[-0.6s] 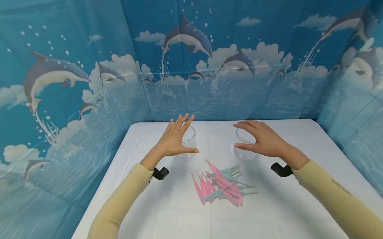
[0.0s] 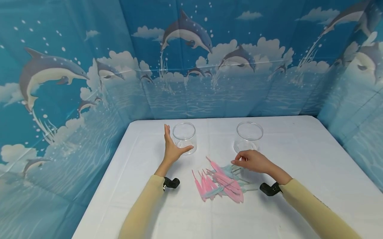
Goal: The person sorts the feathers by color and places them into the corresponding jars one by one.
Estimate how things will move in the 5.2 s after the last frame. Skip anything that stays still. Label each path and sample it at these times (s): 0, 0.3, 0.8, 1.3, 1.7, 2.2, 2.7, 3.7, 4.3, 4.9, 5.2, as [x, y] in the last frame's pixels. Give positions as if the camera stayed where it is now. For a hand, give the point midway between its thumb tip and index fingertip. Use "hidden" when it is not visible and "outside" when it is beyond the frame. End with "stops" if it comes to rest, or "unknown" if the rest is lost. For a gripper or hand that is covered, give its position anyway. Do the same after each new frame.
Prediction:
pink feather: [231, 186] [231, 186] [232, 185] [239, 184] [243, 170] [215, 129] [193, 124] [185, 145] stops
right hand: [240, 163] [240, 172] [238, 175] [240, 173] [248, 156] [229, 120] [205, 115] [211, 148] [210, 164] [212, 163] [214, 155]

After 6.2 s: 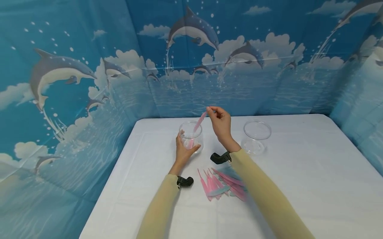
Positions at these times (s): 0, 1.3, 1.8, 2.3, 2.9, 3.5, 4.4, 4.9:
pink feather: [200, 121] [192, 141] [192, 141] [192, 141] [192, 141] [192, 141] hidden hidden
pink feather: [229, 179] [229, 179] [229, 179] [228, 175] [227, 169] [218, 151] [196, 127] [194, 135]
right hand: [213, 109] [221, 148] [222, 170] [221, 171] [223, 157] [226, 131] [211, 114] [212, 128]

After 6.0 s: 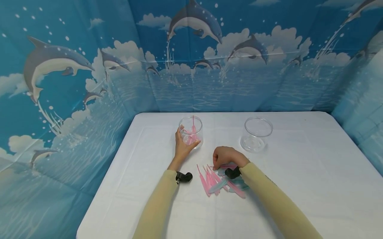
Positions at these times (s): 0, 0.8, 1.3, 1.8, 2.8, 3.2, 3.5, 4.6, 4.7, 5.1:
pink feather: [226, 167] [225, 161] [211, 141] [199, 120] [194, 131] [194, 131] hidden hidden hidden hidden
pink feather: [236, 190] [236, 190] [236, 190] [236, 190] [236, 190] [236, 190] [236, 190] [233, 184] [233, 184] [232, 181]
right hand: [222, 167] [221, 156] [215, 124] [214, 105] [217, 118] [221, 145] [227, 167] [229, 176] stops

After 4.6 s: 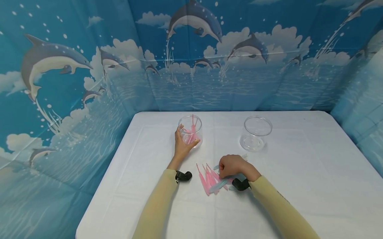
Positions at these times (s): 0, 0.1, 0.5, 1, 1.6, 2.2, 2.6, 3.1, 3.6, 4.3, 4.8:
pink feather: [232, 184] [232, 183] [232, 181] [230, 172] [230, 170] [224, 166] [214, 145] [199, 120] [193, 130] [193, 132] hidden
blue feather: [219, 186] [218, 186] [220, 186] [223, 165] [229, 168] [215, 184] stops
right hand: [229, 175] [228, 176] [228, 175] [228, 160] [230, 162] [227, 159] [225, 135] [213, 112] [203, 119] [214, 163] [212, 165]

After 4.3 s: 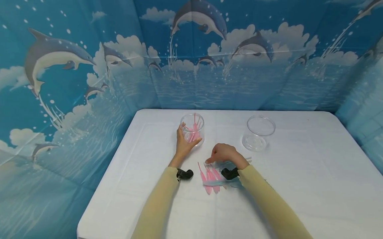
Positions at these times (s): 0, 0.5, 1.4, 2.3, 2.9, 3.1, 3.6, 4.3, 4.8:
pink feather: [214, 179] [213, 179] [211, 176] [212, 146] [200, 121] [197, 127] [195, 131] hidden hidden
right hand: [216, 162] [214, 164] [214, 163] [220, 128] [213, 107] [207, 113] [214, 131] [217, 165] [217, 164]

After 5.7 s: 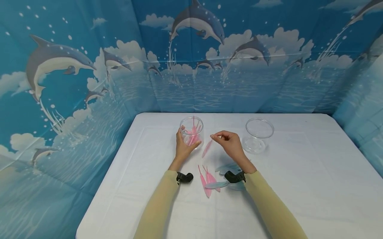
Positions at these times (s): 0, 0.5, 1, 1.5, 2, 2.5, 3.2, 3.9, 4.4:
pink feather: [207, 148] [206, 123] [195, 131] [194, 134] hidden hidden hidden hidden hidden
pink feather: [209, 181] [209, 181] [209, 181] [209, 181] [209, 181] [210, 179] [214, 176] [210, 162] [206, 129]
right hand: [218, 137] [222, 116] [207, 118] [211, 131] [212, 168] [211, 171] [214, 171] [217, 146] [222, 120]

